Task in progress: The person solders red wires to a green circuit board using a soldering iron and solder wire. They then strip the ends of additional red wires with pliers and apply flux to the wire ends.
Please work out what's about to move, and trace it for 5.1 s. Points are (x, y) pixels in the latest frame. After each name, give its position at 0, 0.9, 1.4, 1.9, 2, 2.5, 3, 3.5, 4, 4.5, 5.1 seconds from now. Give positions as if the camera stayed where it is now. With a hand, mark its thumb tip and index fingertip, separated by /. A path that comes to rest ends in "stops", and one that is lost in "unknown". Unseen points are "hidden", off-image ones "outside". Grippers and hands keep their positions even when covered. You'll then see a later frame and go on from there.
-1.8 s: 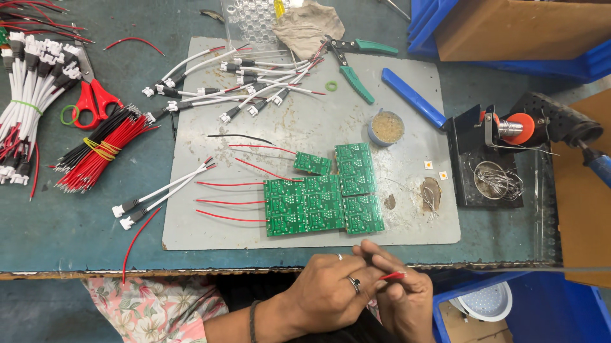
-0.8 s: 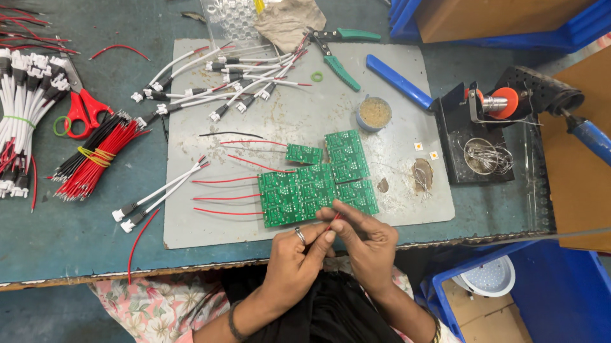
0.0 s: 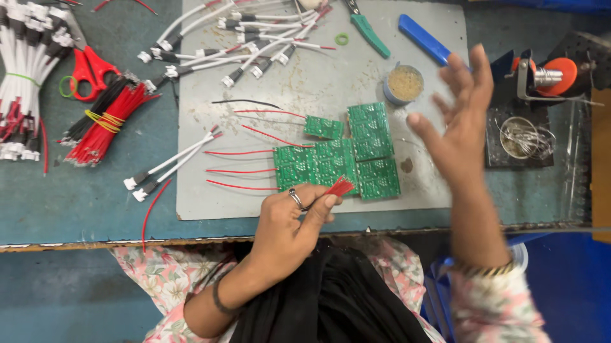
small bunch of red wires: (336, 191) (341, 220) (335, 231) (336, 231) (336, 231) (336, 231) (327, 229) (328, 229) (326, 229) stops
small blue cup of flux: (403, 85) (383, 185) (364, 211) (359, 215) (359, 215) (363, 211) (363, 212) (364, 211) (363, 214) (368, 208) (370, 209)
left hand: (332, 201)/(334, 200) (334, 223)/(328, 232) (328, 231)/(318, 242) (328, 233)/(320, 242) (328, 233)/(321, 242) (328, 231)/(323, 242) (325, 230)/(312, 240) (324, 232)/(321, 235) (323, 232)/(317, 238) (321, 231)/(318, 236) (322, 226)/(317, 230)
right hand: (407, 131)/(460, 74) (368, 208)/(434, 151) (346, 227)/(419, 202) (344, 226)/(422, 210) (344, 226)/(421, 211) (345, 225)/(422, 201) (347, 222)/(427, 204) (347, 220)/(428, 203) (347, 223)/(430, 211) (349, 219)/(430, 204) (354, 218)/(434, 202)

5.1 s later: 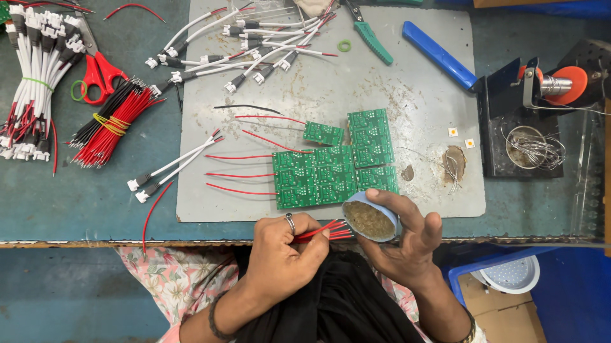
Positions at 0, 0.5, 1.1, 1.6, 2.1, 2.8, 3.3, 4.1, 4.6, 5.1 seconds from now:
small blue cup of flux: (371, 217) (369, 218) (360, 226) (364, 221) (368, 217) (359, 222) (376, 214) (380, 212) (374, 216) (381, 213)
left hand: (323, 233)/(318, 237) (321, 235)/(317, 237) (320, 237)/(308, 246) (319, 237)/(306, 246) (326, 233)/(315, 240) (329, 231)/(313, 241) (329, 232)/(322, 233) (317, 237)/(323, 224) (321, 231)/(326, 218) (320, 242)/(325, 226)
right hand: (358, 224)/(438, 213) (356, 226)/(434, 215) (345, 231)/(426, 227) (348, 228)/(428, 222) (356, 225)/(436, 213) (347, 230)/(429, 220) (361, 224)/(452, 205) (366, 224)/(457, 195) (360, 231)/(452, 185) (364, 233)/(458, 172)

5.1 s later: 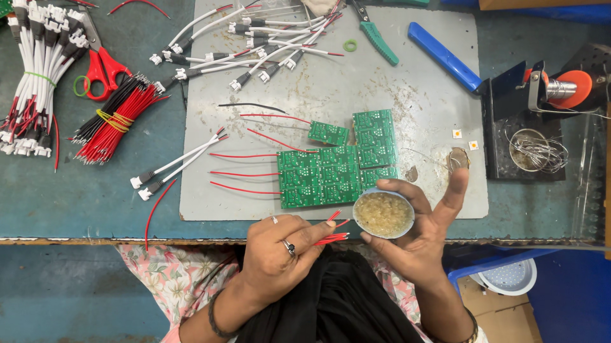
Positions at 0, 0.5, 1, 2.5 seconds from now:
small bunch of red wires: (331, 234) (313, 225) (311, 220) (315, 227)
small blue cup of flux: (384, 213) (373, 220) (369, 226) (374, 217)
left hand: (323, 242)/(329, 226) (323, 227)/(325, 219) (319, 221)/(319, 224) (320, 236)/(322, 232)
right hand: (366, 234)/(462, 174) (361, 239)/(449, 180) (360, 239)/(439, 197) (360, 230)/(449, 191)

